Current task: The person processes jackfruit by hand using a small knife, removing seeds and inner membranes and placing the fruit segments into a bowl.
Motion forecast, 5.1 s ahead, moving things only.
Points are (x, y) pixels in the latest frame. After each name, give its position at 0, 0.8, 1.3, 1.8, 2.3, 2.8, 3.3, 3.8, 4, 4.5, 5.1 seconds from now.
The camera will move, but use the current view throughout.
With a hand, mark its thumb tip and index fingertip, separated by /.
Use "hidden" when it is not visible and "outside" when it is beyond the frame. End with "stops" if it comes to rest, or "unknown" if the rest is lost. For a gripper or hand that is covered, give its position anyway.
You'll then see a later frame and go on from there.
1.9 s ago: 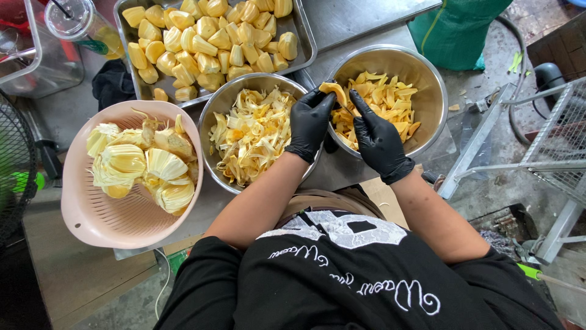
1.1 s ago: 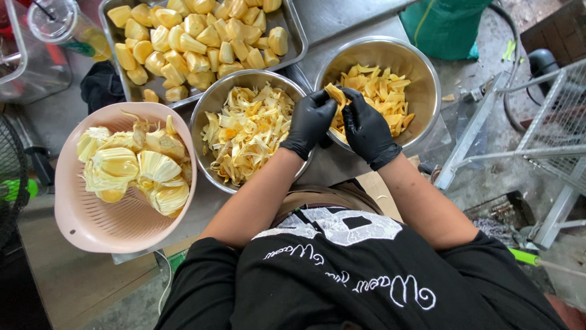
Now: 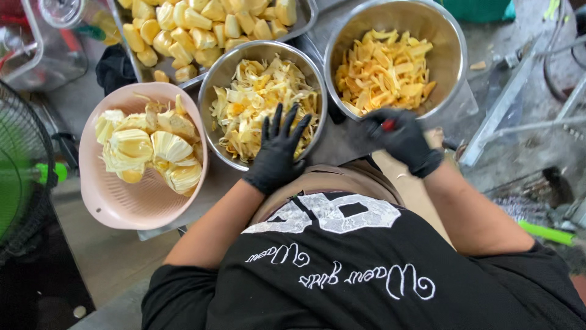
small red-handled knife: (386, 125) (336, 144) (348, 150) (355, 141) (250, 119) (288, 97) (305, 85) (334, 66) (300, 112) (285, 117) (280, 129)
large jackfruit pod with pale fibers: (129, 152) (129, 152) (154, 111) (167, 113) (199, 140) (240, 128) (232, 110) (224, 114) (239, 119) (255, 119) (264, 116)
fibrous jackfruit chunk: hidden hidden hidden hidden hidden hidden (277, 81) (310, 64) hidden hidden hidden
left hand: (305, 162)/(307, 114) (290, 133)/(279, 99) (176, 128)/(154, 96) (177, 129)/(164, 105) (222, 153)/(202, 119) (239, 131)/(244, 107) (230, 112)/(232, 90) (227, 114)/(224, 95) (247, 117)/(224, 89) (270, 141)/(244, 88) (281, 136)/(256, 96)
right hand: (366, 126)/(365, 119) (321, 148)/(317, 137) (337, 158)/(332, 148) (342, 145)/(335, 134) (234, 152)/(209, 114) (272, 123)/(262, 101) (286, 85)/(283, 67) (309, 67)/(313, 55) (281, 116)/(271, 86) (296, 123)/(266, 86) (287, 132)/(272, 93)

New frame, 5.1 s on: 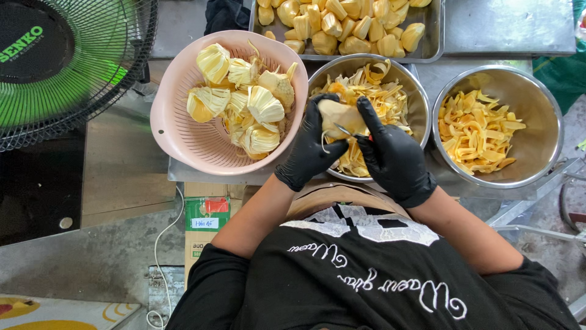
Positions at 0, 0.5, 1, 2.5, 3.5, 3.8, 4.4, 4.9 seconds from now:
small red-handled knife: (355, 135) (368, 126) (370, 126) (403, 134) (400, 120) (400, 129) (437, 138) (404, 126)
large jackfruit pod with pale fibers: (341, 119) (336, 114) (341, 120) (352, 114) (313, 124) stops
small yellow jackfruit pod: hidden hidden hidden (414, 99) (367, 120) (354, 113) (327, 97) (360, 127)
left hand: (343, 142)/(333, 99) (339, 138)/(326, 93) (338, 146)/(335, 100) (351, 132)/(351, 101) (350, 127)/(359, 102) (359, 120)/(360, 107) (313, 98)/(327, 90) (346, 111)/(364, 120)
right hand: (358, 139)/(362, 99) (364, 130)/(362, 92) (364, 135)/(362, 94) (408, 105)/(398, 98) (384, 113)/(379, 107) (384, 123)/(384, 113) (465, 100)/(467, 91) (378, 121)/(379, 115)

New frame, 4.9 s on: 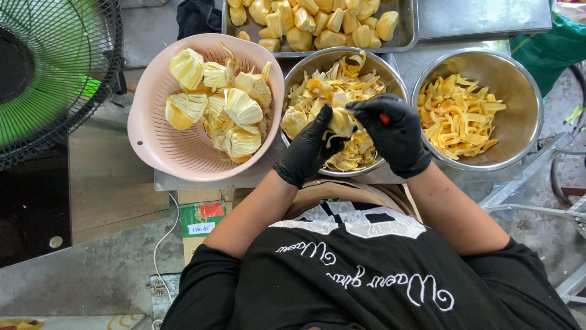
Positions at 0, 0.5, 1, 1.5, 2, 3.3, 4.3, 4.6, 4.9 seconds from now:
small red-handled knife: (382, 117) (386, 109) (344, 125) (344, 119) (345, 127) (350, 123) (349, 130) (376, 116) (381, 120)
small yellow jackfruit pod: (340, 122) (337, 118) (333, 115) (331, 118) (328, 121) (332, 117) (328, 117) (335, 125) (333, 123)
left hand: (324, 107)/(344, 114) (320, 112)/(339, 108) (320, 113)/(330, 95) (320, 115)/(334, 98) (319, 118)/(332, 105) (336, 128)/(343, 112) (326, 117)/(335, 119) (319, 111)/(341, 118) (316, 111)/(347, 121)
right hand: (355, 115)/(356, 108) (374, 112)/(365, 98) (351, 137)/(348, 98) (345, 127)/(341, 101) (352, 137)/(337, 106) (347, 134)/(345, 119) (350, 132)/(345, 117) (365, 114)/(365, 109) (364, 120)/(363, 109)

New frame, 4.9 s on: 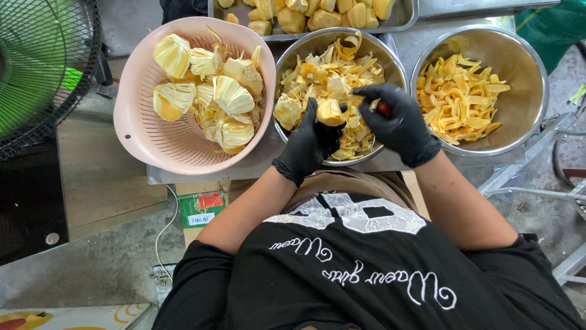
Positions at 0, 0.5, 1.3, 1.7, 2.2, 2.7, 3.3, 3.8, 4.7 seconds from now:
small red-handled knife: (380, 107) (398, 99) (368, 122) (347, 124) (354, 112) (358, 115) (357, 116) (362, 114) (411, 99)
small yellow jackfruit pod: (330, 112) (335, 117) (318, 116) (321, 114) (322, 112) (319, 114) (318, 114) (321, 117) (274, 8)
left hand: (311, 100)/(345, 109) (319, 106)/(346, 103) (309, 104)/(334, 106) (310, 108)/(333, 107) (309, 104)/(332, 102) (307, 105)/(329, 102) (306, 105)/(326, 100) (308, 105)/(330, 98) (255, 1)/outside
right hand: (361, 108)/(360, 96) (376, 104)/(379, 99) (350, 126)/(355, 110) (337, 127)/(335, 106) (336, 123)/(341, 105) (336, 124)/(334, 106) (335, 125)/(335, 108) (346, 117)/(349, 112) (402, 108)/(391, 87)

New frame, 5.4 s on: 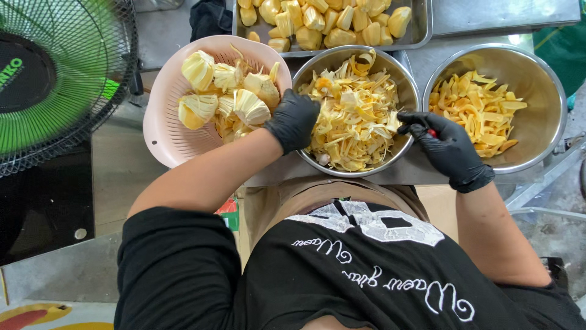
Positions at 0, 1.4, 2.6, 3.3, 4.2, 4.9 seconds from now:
small red-handled knife: (428, 131) (359, 127) (368, 123) hidden (386, 123) (350, 130)
large jackfruit pod with pale fibers: hidden (337, 109) (336, 121) (339, 128) (334, 121) (337, 125)
left hand: (305, 127)/(308, 112) (323, 111)/(333, 92) (322, 122)/(332, 100) (313, 111)/(338, 106) (316, 130)/(327, 103) (315, 116)/(334, 102)
right hand: (413, 129)/(403, 118) (369, 138)/(368, 89) (364, 132)/(352, 103) (370, 134)/(355, 118) (387, 108)/(375, 94) (354, 136)/(353, 93)

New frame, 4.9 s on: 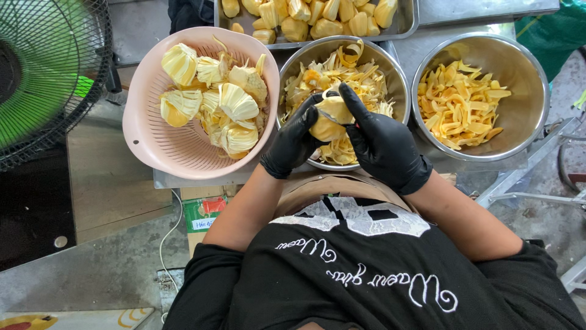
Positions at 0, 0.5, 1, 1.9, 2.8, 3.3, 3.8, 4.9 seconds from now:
small red-handled knife: (344, 123) (356, 123) (389, 140) (351, 123) (361, 115) (381, 113) (381, 110) (369, 106)
large jackfruit pod with pale fibers: (331, 118) (329, 126) (318, 144) (325, 130) (325, 153) (331, 127) (347, 109) (319, 115)
left hand: (308, 109)/(327, 95) (306, 109)/(329, 104) (307, 130)/(334, 124) (306, 102)/(337, 109) (323, 116)/(346, 133) (315, 125)/(332, 106) (344, 145)/(306, 80) (300, 103)/(328, 93)
right hand: (348, 129)/(348, 85) (359, 130)/(344, 86) (385, 92)/(376, 80) (362, 127)/(352, 94) (362, 126)/(348, 100) (381, 99)/(364, 89) (353, 132)/(357, 83) (372, 118)/(357, 93)

